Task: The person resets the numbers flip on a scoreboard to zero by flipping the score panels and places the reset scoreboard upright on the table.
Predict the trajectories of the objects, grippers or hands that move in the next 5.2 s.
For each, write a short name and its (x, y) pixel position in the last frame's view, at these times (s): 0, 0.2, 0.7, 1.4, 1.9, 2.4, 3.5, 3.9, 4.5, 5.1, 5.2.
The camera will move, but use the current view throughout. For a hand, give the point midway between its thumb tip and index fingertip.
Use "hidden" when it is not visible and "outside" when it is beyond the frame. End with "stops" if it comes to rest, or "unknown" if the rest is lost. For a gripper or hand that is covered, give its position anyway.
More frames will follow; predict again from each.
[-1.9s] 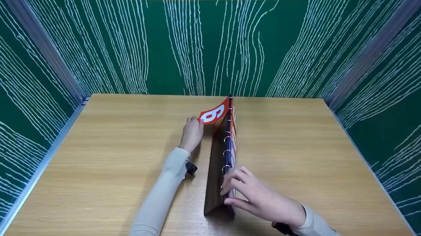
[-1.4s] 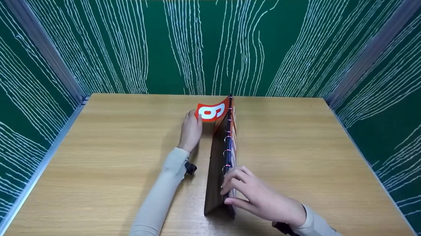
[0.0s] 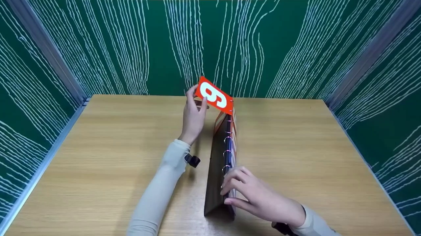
red score card with white 6 and 7: (214, 96) (216, 94) (221, 91) (233, 90) (249, 90) (254, 95) (254, 109) (235, 119) stops
left hand: (211, 91) (214, 90) (228, 95) (241, 100) (247, 105) (248, 106) (246, 107) (245, 110) (245, 107) (231, 110) (230, 113)

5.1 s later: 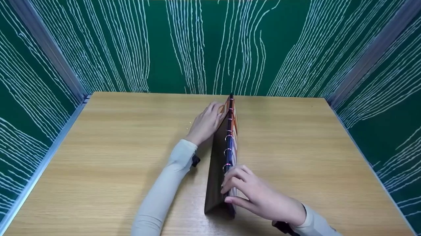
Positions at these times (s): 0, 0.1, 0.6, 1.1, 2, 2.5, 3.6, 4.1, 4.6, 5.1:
red score card with white 7 and 8: (224, 109) (224, 109) (223, 111) (223, 111) (221, 109) (220, 115) (221, 111) (219, 108) (212, 104) (212, 92)
left hand: (231, 108) (231, 111) (228, 117) (228, 116) (224, 116) (218, 115) (224, 120) (220, 118) (218, 113) (225, 104)

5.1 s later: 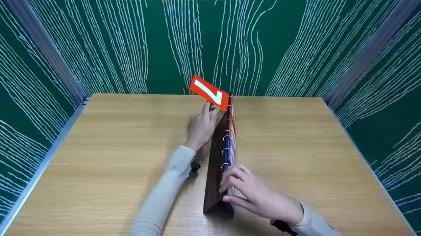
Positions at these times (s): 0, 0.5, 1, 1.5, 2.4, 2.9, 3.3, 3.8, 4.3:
red score card with white 7 and 8: (210, 92) (221, 86) (243, 88) (234, 117) stops
left hand: (223, 104) (234, 106) (237, 107) (239, 109) (239, 110) (239, 110) (233, 114) (229, 120) (228, 120)

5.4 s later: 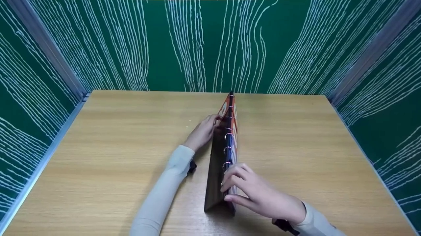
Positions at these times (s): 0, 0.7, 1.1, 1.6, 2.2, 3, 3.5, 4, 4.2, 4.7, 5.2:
red score card with white 8 and 0: (224, 109) (224, 109) (222, 107) (224, 111) (225, 111) (222, 107) (219, 107) (213, 101) (211, 98) (212, 90) (221, 83)
left hand: (229, 118) (229, 113) (224, 114) (219, 118) (227, 119) (226, 117) (222, 118) (216, 113) (215, 109) (218, 102) (230, 99)

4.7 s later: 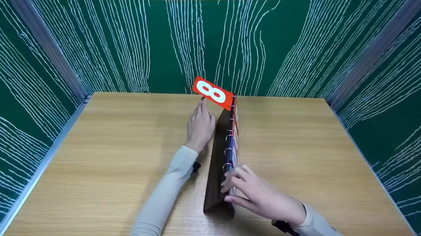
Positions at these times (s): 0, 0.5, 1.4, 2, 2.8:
red score card with white 8 and 0: (212, 92) (221, 85) (254, 108) (253, 110) (237, 117)
left hand: (218, 104) (230, 102) (244, 109) stops

